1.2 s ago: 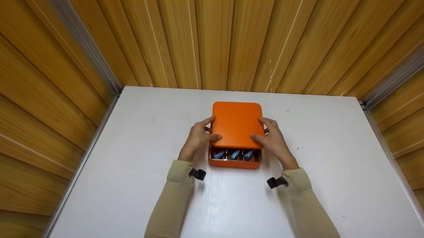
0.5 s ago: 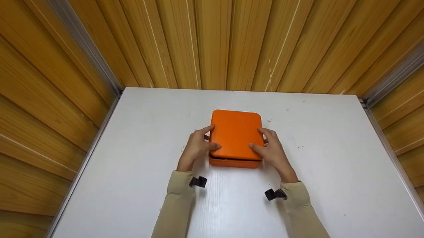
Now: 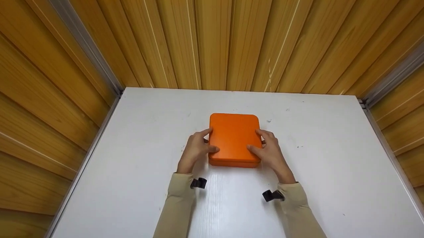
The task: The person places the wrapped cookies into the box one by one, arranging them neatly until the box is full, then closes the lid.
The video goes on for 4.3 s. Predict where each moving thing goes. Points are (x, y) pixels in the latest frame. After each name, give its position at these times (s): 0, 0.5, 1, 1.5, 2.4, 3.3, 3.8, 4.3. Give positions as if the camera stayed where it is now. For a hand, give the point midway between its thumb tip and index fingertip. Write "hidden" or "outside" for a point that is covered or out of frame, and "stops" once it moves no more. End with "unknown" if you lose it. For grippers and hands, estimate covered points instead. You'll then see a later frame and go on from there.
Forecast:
left hand: (220, 140) (219, 141) (218, 133) (217, 123) (217, 122) (217, 123) (217, 126) (217, 144)
right hand: (256, 140) (256, 141) (257, 136) (256, 125) (256, 124) (256, 124) (257, 128) (258, 145)

